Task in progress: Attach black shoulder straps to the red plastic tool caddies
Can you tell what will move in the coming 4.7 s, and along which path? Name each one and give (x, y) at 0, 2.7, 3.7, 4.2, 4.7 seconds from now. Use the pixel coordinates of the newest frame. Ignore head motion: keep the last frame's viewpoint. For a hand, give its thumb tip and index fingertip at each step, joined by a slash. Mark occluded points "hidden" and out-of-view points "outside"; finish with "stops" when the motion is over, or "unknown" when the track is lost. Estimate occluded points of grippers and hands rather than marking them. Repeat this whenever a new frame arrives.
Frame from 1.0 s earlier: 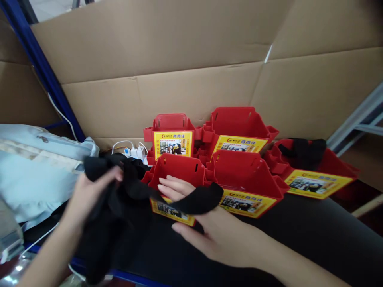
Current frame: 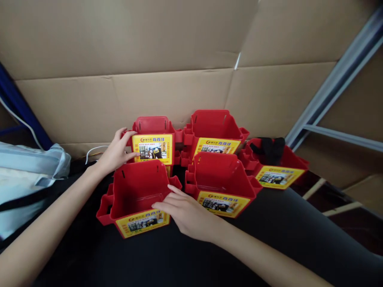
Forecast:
red plastic tool caddy with yellow label: (141, 199) (146, 187) (140, 178) stops
red plastic tool caddy with yellow label: (275, 166) (203, 270) (179, 228) stops
black shoulder strap with metal ring: (268, 149) (187, 235) (179, 212) (184, 199) (192, 191)
left hand: (139, 151)/(137, 134) (167, 207)/(172, 181) (146, 198)/(165, 178) (171, 227)/(177, 234) unknown
right hand: (173, 211)/(153, 206) outside (211, 193)/(204, 185) (190, 235)/(176, 225) (198, 156)/(198, 158)

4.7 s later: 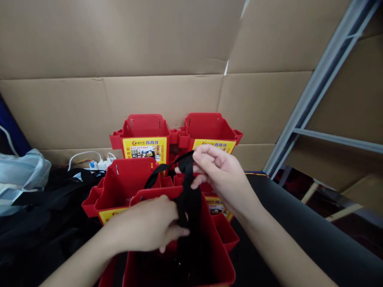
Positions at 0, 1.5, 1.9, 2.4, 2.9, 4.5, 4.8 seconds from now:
red plastic tool caddy with yellow label: (177, 243) (177, 243) (177, 243) (177, 243) (177, 243) (166, 253) (164, 258)
black shoulder strap with metal ring: (188, 195) (185, 203) (181, 172) (182, 207) (130, 177) (220, 193) (160, 257)
right hand: (194, 152)/(194, 156) (181, 177)/(181, 177) (219, 165)/(221, 165) (175, 187)/(166, 167) (201, 214)/(192, 215) (287, 127)/(226, 167) (134, 215)/(159, 218)

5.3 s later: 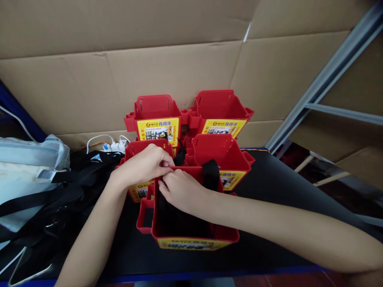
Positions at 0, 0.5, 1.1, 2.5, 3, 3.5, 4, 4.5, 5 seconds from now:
red plastic tool caddy with yellow label: (142, 166) (142, 166) (142, 166) (142, 166) (142, 166) (142, 166) (142, 166) (151, 173) (161, 173)
red plastic tool caddy with yellow label: (190, 211) (194, 211) (194, 210) (191, 209) (192, 209) (194, 222) (194, 222) (243, 154) (247, 131)
black shoulder strap with metal ring: (183, 209) (203, 205) (223, 197) (223, 199) (226, 192) (244, 135) (34, 119) (62, 170) (62, 170)
left hand: (171, 168)/(174, 172) (174, 171)/(173, 173) (174, 174)/(169, 178) (173, 173)/(171, 177) (173, 173)/(170, 178) (214, 163)/(208, 132) (29, 67)/(43, 76) (123, 173)/(118, 151) (141, 181)/(142, 167)
right hand: (163, 181)/(165, 186) (203, 181)/(200, 171) (236, 154)/(223, 142) (214, 167)/(205, 171) (246, 166)/(227, 157) (246, 97)/(228, 93) (219, 255)/(190, 210) (308, 174)/(300, 165) (287, 140)/(277, 134)

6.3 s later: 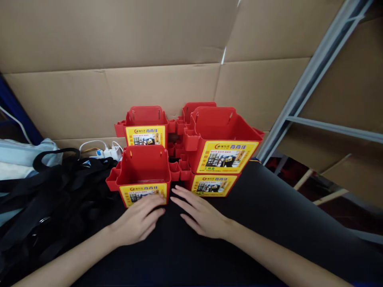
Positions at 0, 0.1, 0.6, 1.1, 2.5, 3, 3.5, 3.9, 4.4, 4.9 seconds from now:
red plastic tool caddy with yellow label: (224, 141) (224, 141) (224, 141) (224, 141) (224, 141) (223, 142) (210, 211) (175, 208) (170, 210) (176, 209)
black shoulder strap: hidden hidden hidden hidden hidden hidden hidden hidden (94, 175) (95, 113)
left hand: (152, 215)/(164, 207) (159, 225)/(172, 216) (161, 227)/(176, 216) (161, 228)/(175, 218) (159, 218)/(173, 215) (202, 197)/(206, 188) (141, 185)/(141, 177) (135, 186)/(139, 182) (99, 172)/(102, 167) (101, 120)/(104, 123)
right hand: (186, 213)/(173, 198) (180, 217)/(170, 200) (178, 218)/(170, 202) (180, 221)/(170, 203) (230, 173)/(231, 159) (230, 126)/(241, 145) (238, 211)/(241, 230) (172, 213)/(180, 229) (181, 208)/(171, 205) (171, 167)/(165, 146)

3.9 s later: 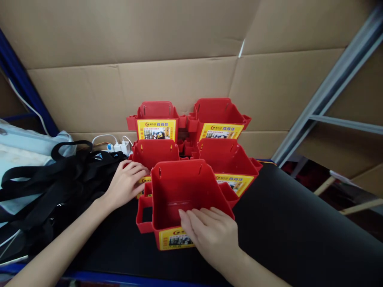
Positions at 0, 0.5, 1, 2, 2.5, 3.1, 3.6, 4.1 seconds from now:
black shoulder strap: hidden (106, 167) (112, 104) (189, 125) (193, 131) (161, 137) (198, 129) (229, 139)
left hand: (145, 180)/(149, 176) (111, 164)/(113, 160) (117, 111)/(119, 115) (158, 136)/(155, 142) (150, 134)/(154, 134) (156, 130)/(152, 136) (158, 136)/(165, 138) (172, 129)/(178, 127)
right hand: (184, 207)/(192, 225) (197, 202)/(185, 199) (186, 160)/(181, 139) (229, 125)/(230, 122) (231, 123)/(227, 128) (222, 147)/(217, 128) (219, 129)/(214, 136) (253, 120)/(254, 133)

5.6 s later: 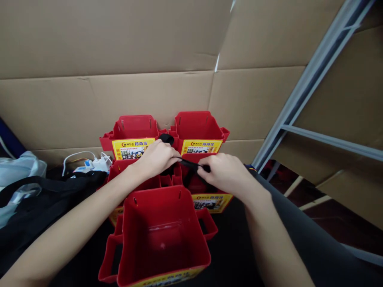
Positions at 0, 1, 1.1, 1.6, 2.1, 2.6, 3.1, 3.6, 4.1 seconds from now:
red plastic tool caddy with yellow label: (162, 238) (162, 238) (162, 238) (162, 238) (162, 238) (162, 238) (162, 238) (155, 238) (153, 239)
black shoulder strap: (189, 163) (195, 177) (186, 175) (184, 171) (192, 165) (186, 167) (187, 179) (178, 177) (167, 170)
left hand: (180, 158)/(181, 159) (179, 164)/(182, 151) (187, 166)/(182, 155) (179, 154)/(172, 148) (176, 162)/(178, 162) (186, 174)/(180, 177) (182, 174)/(178, 179) (164, 197)/(169, 193) (165, 200)/(169, 195)
right hand: (202, 167)/(206, 172) (194, 163)/(186, 151) (189, 162)/(183, 146) (199, 155)/(184, 141) (191, 150)/(189, 135) (180, 159)/(176, 152) (181, 172)/(172, 166) (193, 186)/(179, 179) (181, 191)/(181, 196)

